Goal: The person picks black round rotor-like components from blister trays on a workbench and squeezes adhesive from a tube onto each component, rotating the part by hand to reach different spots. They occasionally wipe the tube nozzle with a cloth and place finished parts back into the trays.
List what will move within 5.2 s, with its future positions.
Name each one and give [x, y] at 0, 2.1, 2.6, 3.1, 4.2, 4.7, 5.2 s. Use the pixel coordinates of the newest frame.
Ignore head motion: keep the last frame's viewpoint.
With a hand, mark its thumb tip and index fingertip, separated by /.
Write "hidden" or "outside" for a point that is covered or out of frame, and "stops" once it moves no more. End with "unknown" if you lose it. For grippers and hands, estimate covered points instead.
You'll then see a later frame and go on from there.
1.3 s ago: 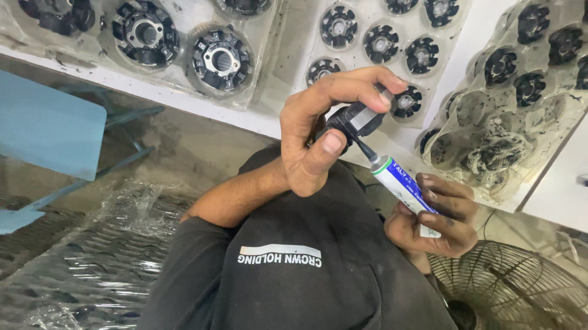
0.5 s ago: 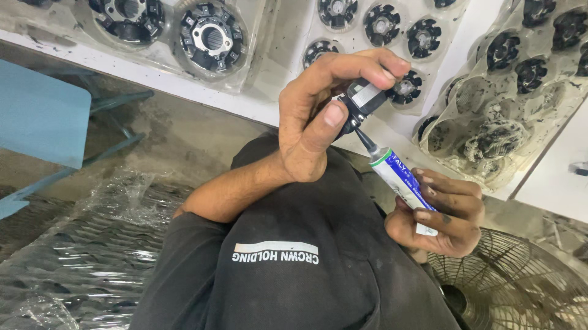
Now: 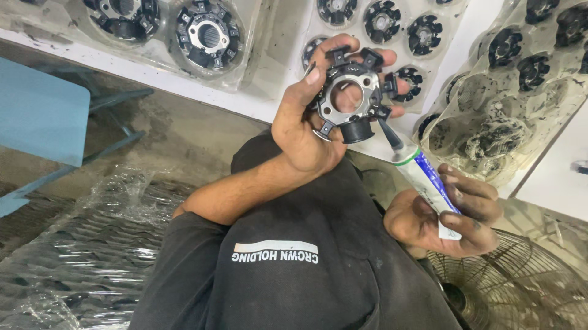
white and blue adhesive tube: [424, 182] [463, 148] [477, 132] [470, 141] [428, 171] [430, 176] [456, 176]
black round rotor component: hidden outside hidden hidden [420, 76] [416, 78] [404, 80]
right hand: [421, 203]/[452, 213] [480, 156]/[493, 161] [495, 146]/[505, 143] [476, 161]/[494, 156] [431, 183]/[461, 201] [428, 183]/[456, 206] [468, 189]/[490, 212]

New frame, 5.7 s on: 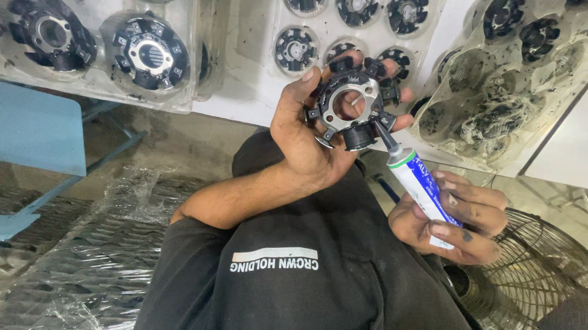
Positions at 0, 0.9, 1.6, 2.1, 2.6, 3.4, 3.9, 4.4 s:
white and blue adhesive tube: [419, 185] [475, 160] [506, 146] [483, 68] [403, 112] [391, 209] [381, 207] [382, 206]
black round rotor component: [351, 104] outside hidden hidden hidden hidden hidden hidden
black round rotor component: hidden hidden hidden [436, 56] [360, 63] [312, 163] [303, 155] [301, 142]
left hand: [309, 71]/[354, 79] outside unknown
right hand: [426, 191]/[450, 216] [490, 173]/[513, 185] [522, 157]/[541, 163] [506, 84]/[510, 72] [426, 120]/[433, 100] [401, 224]/[435, 239] [383, 212]/[407, 239] [388, 214]/[412, 238]

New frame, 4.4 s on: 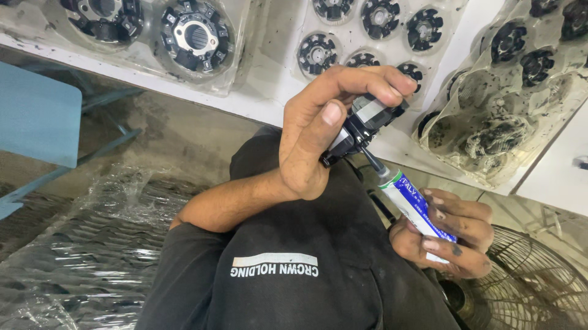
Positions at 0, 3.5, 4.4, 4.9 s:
white and blue adhesive tube: [411, 204] [499, 160] [418, 197] [397, 202]
black round rotor component: hidden outside [384, 112] [364, 135]
left hand: [333, 112]/[381, 105] outside [367, 113]/[388, 91] [363, 150]/[380, 121]
right hand: [417, 211]/[441, 235] [511, 170]/[527, 174] [430, 209]/[454, 228] [400, 215]/[425, 236]

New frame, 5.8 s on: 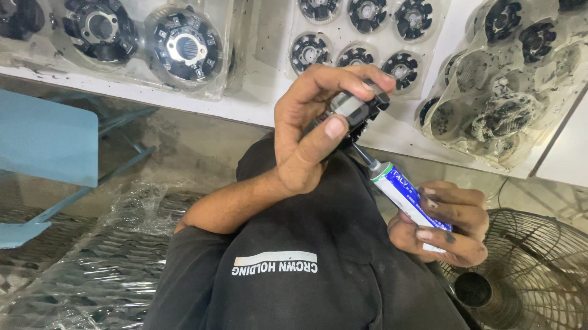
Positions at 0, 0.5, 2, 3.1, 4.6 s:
white and blue adhesive tube: [404, 195] [415, 188] [480, 153] [536, 127] [530, 110]
black round rotor component: [354, 112] [343, 115] [349, 85] outside outside
left hand: [334, 121]/[357, 97] [305, 87]/[347, 78] [332, 63]/[354, 69] outside outside
right hand: [398, 201]/[429, 227] [418, 192]/[447, 218] [486, 168]/[510, 180] [544, 134]/[567, 142] [534, 117]/[559, 120]

